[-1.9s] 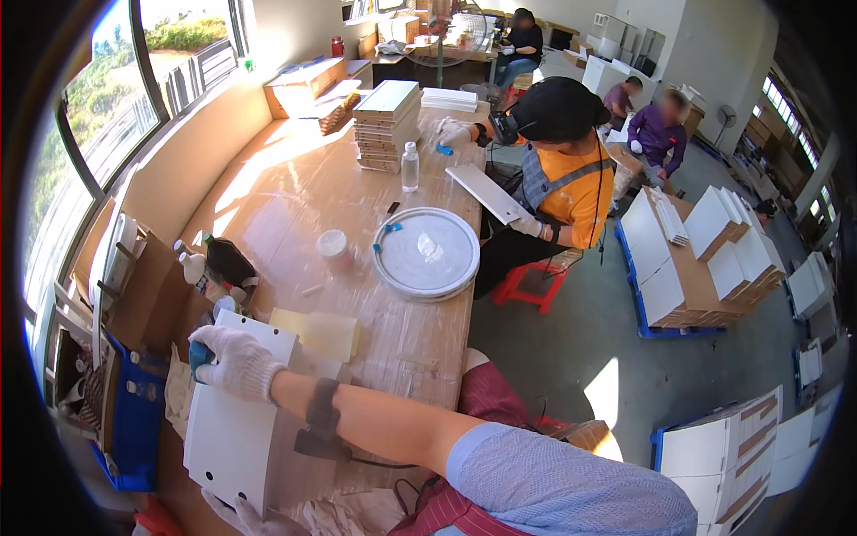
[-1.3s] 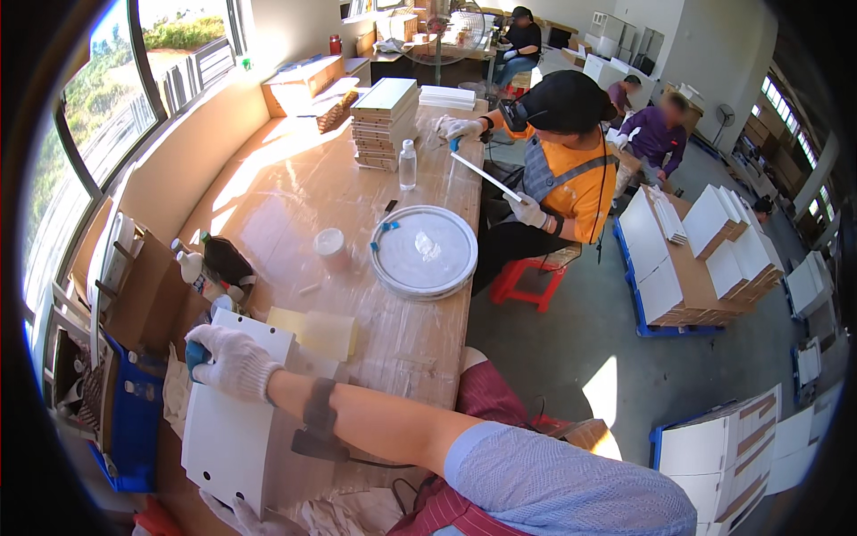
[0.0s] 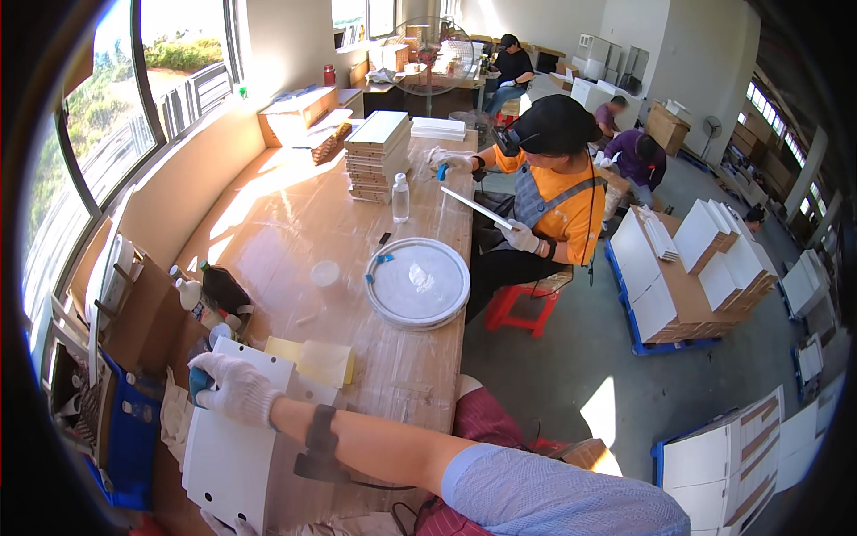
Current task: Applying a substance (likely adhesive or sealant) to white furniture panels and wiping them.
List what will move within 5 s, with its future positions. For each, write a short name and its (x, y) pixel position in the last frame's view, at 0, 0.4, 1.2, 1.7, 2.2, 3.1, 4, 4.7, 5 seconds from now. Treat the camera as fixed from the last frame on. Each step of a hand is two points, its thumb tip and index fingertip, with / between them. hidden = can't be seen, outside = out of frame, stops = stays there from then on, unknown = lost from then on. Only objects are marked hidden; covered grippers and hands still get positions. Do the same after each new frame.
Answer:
blue sanding sponge: (200, 382) (200, 381) (200, 381) (201, 381) (204, 374) (300, 324) hidden (305, 365) (298, 368)
white panel with groove and holes: (233, 445) (233, 445) (233, 445) (233, 446) (238, 446) (240, 452) (248, 450) (250, 455) (250, 458)
white work glove: (230, 527) (229, 526) (229, 525) (229, 526) outside outside outside outside outside
left hand: (244, 526)/(211, 507) (241, 523)/(206, 504) (246, 527)/(211, 505) (231, 523)/(207, 502) (284, 530)/(221, 518) (199, 516)/(209, 501) (202, 523)/(208, 497) outside/(223, 521) outside/(221, 520)

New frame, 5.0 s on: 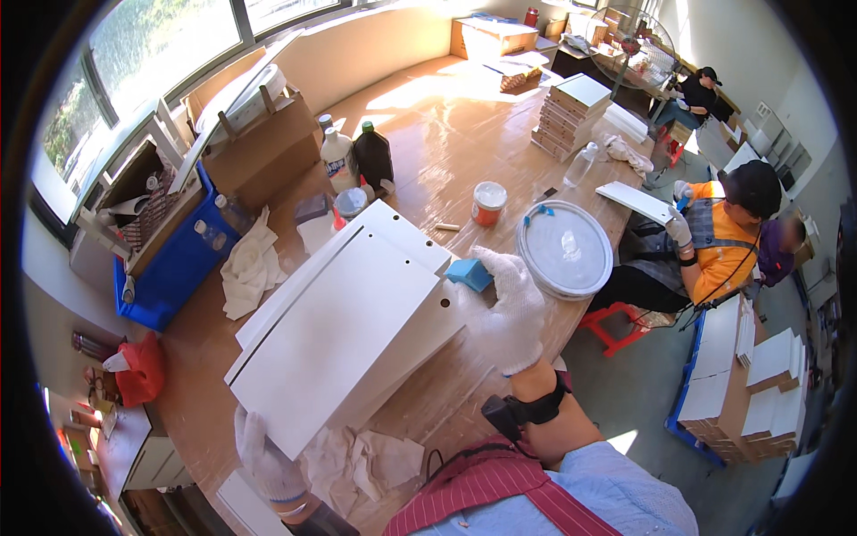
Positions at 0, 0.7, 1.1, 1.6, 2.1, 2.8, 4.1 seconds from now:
blue sanding sponge: (469, 275) (466, 272) (419, 206) (364, 190) (321, 222) (200, 354) (540, 141)
white panel with groove and holes: (335, 338) (339, 336) (349, 332) (355, 334) (382, 331) (382, 328) (221, 384)
white work glove: (268, 458) (267, 458) (272, 459) (270, 455) (285, 460) (291, 468) (274, 535)
left hand: (253, 416)/(255, 388) (252, 414)/(257, 386) (258, 419)/(266, 392) (254, 418)/(270, 390) (266, 419)/(285, 393) (277, 432)/(288, 406) (236, 507)/(230, 484)
right hand: (465, 283)/(479, 249) (457, 282)/(467, 250) (424, 218)/(427, 181) (370, 196)/(365, 178) (333, 232)/(318, 196) (223, 357)/(214, 340) (550, 162)/(537, 121)

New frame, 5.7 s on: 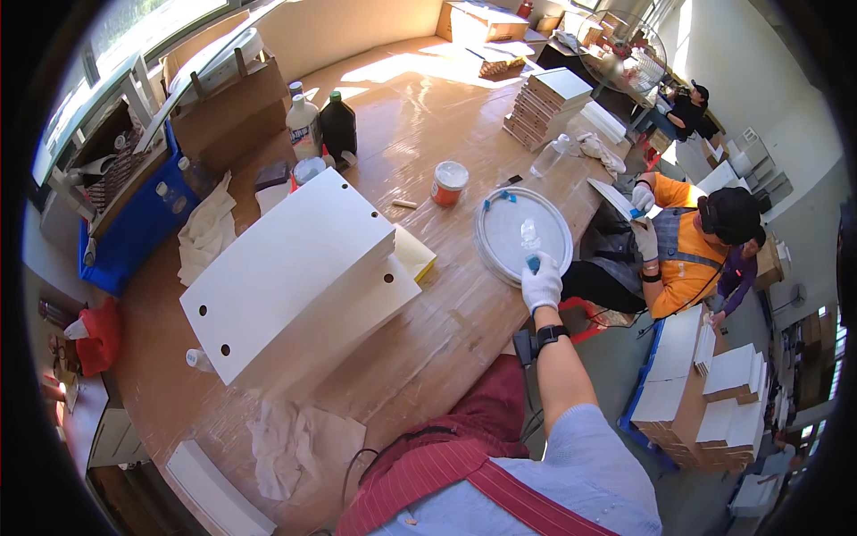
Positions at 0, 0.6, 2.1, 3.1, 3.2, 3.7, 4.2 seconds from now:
white work glove: hidden (318, 428) (617, 409) (593, 384) (589, 377) (565, 363) (533, 364)
left hand: (261, 531)/(259, 535) (325, 448)/(350, 376) outside outside outside outside (437, 479)/(439, 466)
right hand: (534, 272)/(544, 259) (366, 379)/(353, 340) (648, 398)/(630, 400) (625, 375)/(604, 373) (621, 368)/(599, 368) (603, 350)/(585, 357) (579, 336)/(556, 351)

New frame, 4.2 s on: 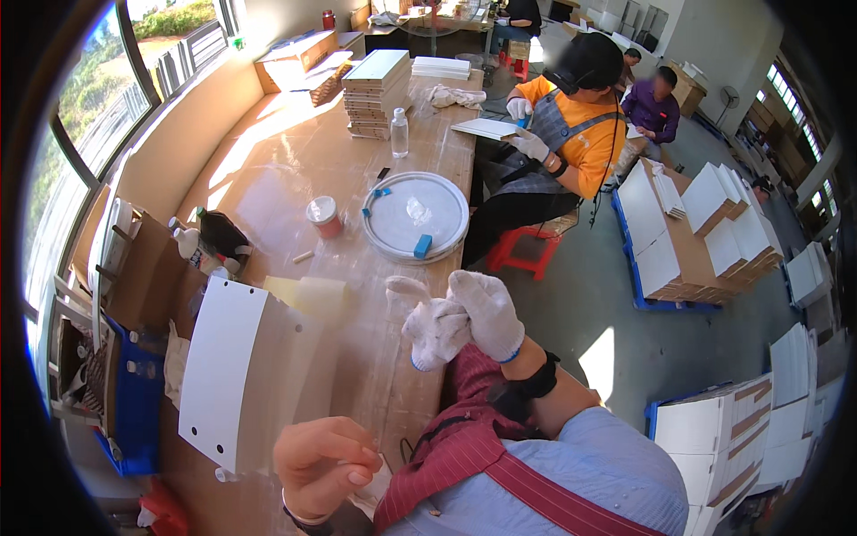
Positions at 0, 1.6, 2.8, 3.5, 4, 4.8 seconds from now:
white work glove: (431, 326) (420, 345) (411, 354) (425, 344) (397, 345) (361, 341)
left hand: (366, 471)/(364, 459) outside unknown
right hand: (456, 274)/(447, 301) (449, 274)/(446, 312) (441, 281)/(440, 318) (446, 279)/(446, 314) (402, 275)/(375, 285) (371, 272)/(373, 303)

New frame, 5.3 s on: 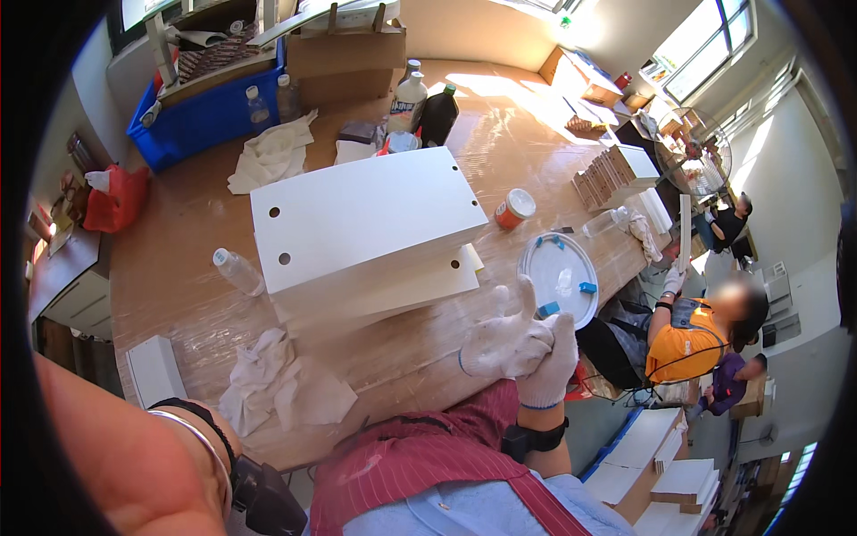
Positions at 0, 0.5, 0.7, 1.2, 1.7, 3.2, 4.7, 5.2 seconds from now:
white panel with groove and holes: (368, 212) (368, 212) (368, 212) (368, 212) (368, 212) (368, 212) (355, 236) (342, 249)
stack of white panels: (379, 275) (379, 275) (379, 275) (379, 275) (379, 275) (379, 275) (359, 296) (347, 290)
white work glove: (506, 340) (489, 336) (484, 344) (454, 346) (408, 352) (404, 356) (271, 368) hidden
right hand: (569, 315)/(548, 331) (555, 307)/(532, 330) (540, 304)/(515, 330) (517, 312)/(500, 330) (431, 345)/(431, 341) (391, 410)/(386, 407) (479, 332)/(484, 335) (431, 275)/(429, 281)

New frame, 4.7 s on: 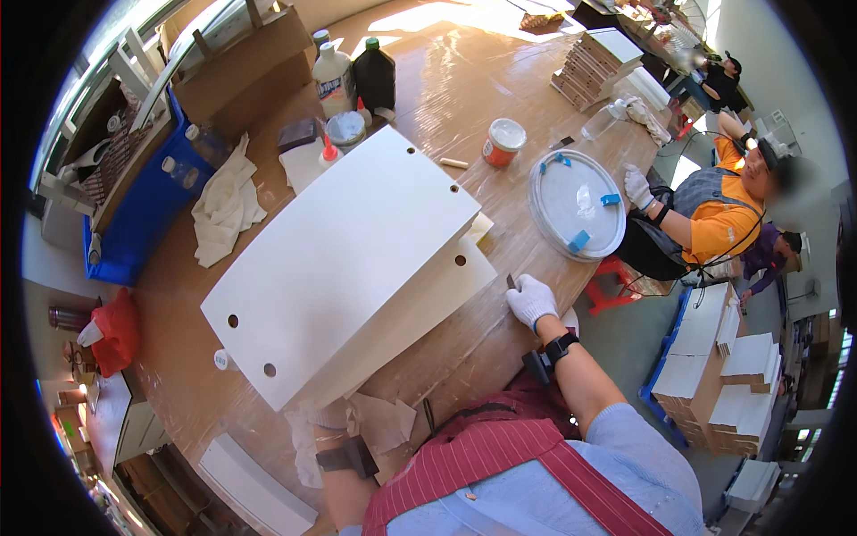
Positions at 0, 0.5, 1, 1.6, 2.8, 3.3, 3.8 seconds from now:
white panel with groove and holes: (340, 261) (335, 275) (369, 299) (403, 313) (417, 325) (411, 350) (408, 343)
stack of white panels: (375, 308) (361, 308) (390, 328) (368, 287) stops
small metal scraper blade: (510, 281) hidden hidden (602, 222) (577, 200) (445, 225) (451, 220)
white work glove: (325, 415) hidden hidden (291, 442) (319, 451) (329, 460) (331, 457)
left hand: (341, 390)/(334, 381) (339, 396)/(334, 387) (337, 383)/(331, 373) (283, 408)/(283, 387) (339, 429)/(256, 385) (357, 447)/(277, 382) (357, 451)/(279, 382)
right hand: (511, 291)/(517, 290) (439, 251)/(439, 257) (468, 283)/(465, 283) (602, 237)/(593, 243) (581, 216)/(580, 207) (470, 249)/(457, 222) (480, 242)/(464, 216)

